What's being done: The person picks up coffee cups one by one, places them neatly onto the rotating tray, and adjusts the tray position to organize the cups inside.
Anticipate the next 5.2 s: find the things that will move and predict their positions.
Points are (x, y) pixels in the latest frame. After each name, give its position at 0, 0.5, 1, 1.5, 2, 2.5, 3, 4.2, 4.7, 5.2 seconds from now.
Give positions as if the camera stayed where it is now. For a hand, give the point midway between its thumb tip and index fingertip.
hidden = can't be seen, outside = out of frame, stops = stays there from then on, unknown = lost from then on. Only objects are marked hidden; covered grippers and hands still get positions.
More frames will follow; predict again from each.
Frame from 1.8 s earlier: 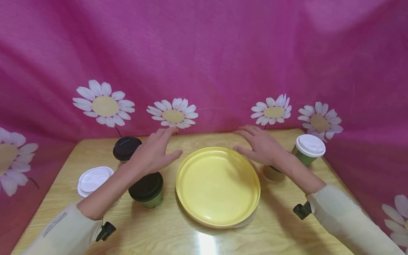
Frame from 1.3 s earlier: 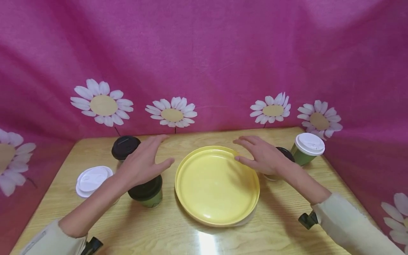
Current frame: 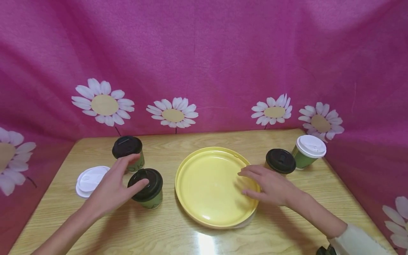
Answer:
green cup with black lid: (147, 189) (147, 189) (147, 189) (147, 189) (147, 189) (147, 189) (148, 188) (168, 178) (184, 181) (195, 186)
left hand: (149, 165) (146, 170) (142, 176) (142, 182) (144, 184) (148, 185) (151, 185) (170, 176) (185, 178) (195, 185)
right hand: (242, 180) (242, 191) (243, 199) (245, 206) (245, 208) stops

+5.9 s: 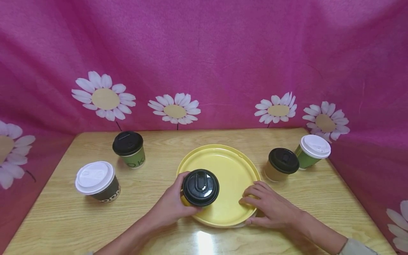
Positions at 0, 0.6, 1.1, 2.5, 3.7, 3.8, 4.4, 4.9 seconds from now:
green cup with black lid: (201, 189) (203, 190) (203, 190) (203, 189) (200, 184) (198, 183) (197, 180) (196, 178)
left hand: (201, 188) (203, 188) (201, 185) (214, 193) (207, 185) (206, 184) (203, 181) (201, 179)
right hand: (244, 209) (244, 209) (244, 209) (243, 209) (236, 214) (235, 215) (230, 217) (227, 218)

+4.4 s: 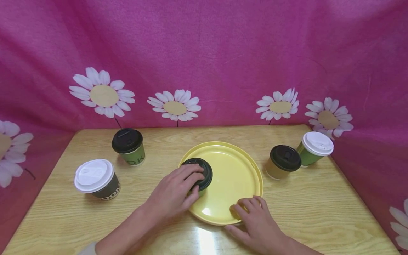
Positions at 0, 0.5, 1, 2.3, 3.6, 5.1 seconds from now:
green cup with black lid: (197, 178) (196, 176) (195, 174) (195, 174) (195, 171) (195, 165)
left hand: (203, 179) (202, 178) (200, 175) (199, 175) (199, 173) (131, 158)
right hand: (231, 215) (228, 216) (226, 219) (245, 209) (245, 211) (239, 216)

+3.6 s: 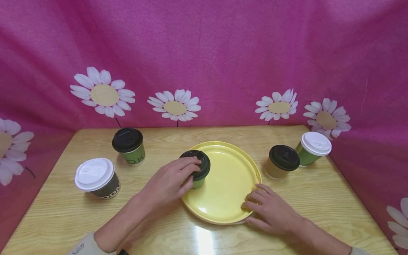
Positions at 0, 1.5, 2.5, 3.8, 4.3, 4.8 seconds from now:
green cup with black lid: (194, 170) (195, 162) stops
black cup with white lid: (98, 178) (98, 178) (98, 178) (99, 178) (101, 178) (113, 176)
left hand: (199, 172) (132, 157) (81, 179) (103, 178) (105, 176) (118, 175)
right hand: (245, 210) (239, 215) (237, 216) (235, 217) stops

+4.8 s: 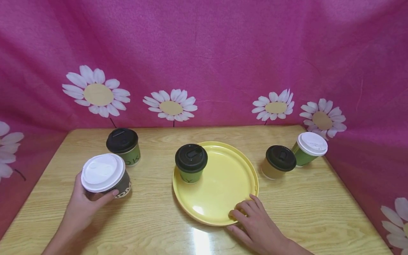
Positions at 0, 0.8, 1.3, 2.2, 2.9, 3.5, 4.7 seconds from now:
black cup with white lid: (106, 178) (152, 183) (180, 188) (196, 191) stops
left hand: (112, 177) (155, 181) (183, 187) (197, 190) stops

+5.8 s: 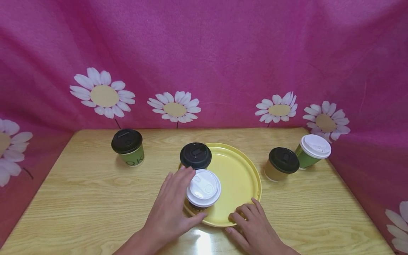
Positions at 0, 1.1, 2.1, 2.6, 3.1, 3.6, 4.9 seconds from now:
black cup with white lid: (203, 191) (202, 189) (201, 188) (200, 187) (200, 187) (198, 185) (195, 179)
left hand: (203, 190) (213, 193) (211, 191) (210, 191) (209, 191) (207, 188) (201, 181)
right hand: (230, 220) (229, 221) (240, 207) (244, 204) (245, 206) (242, 210) (235, 215)

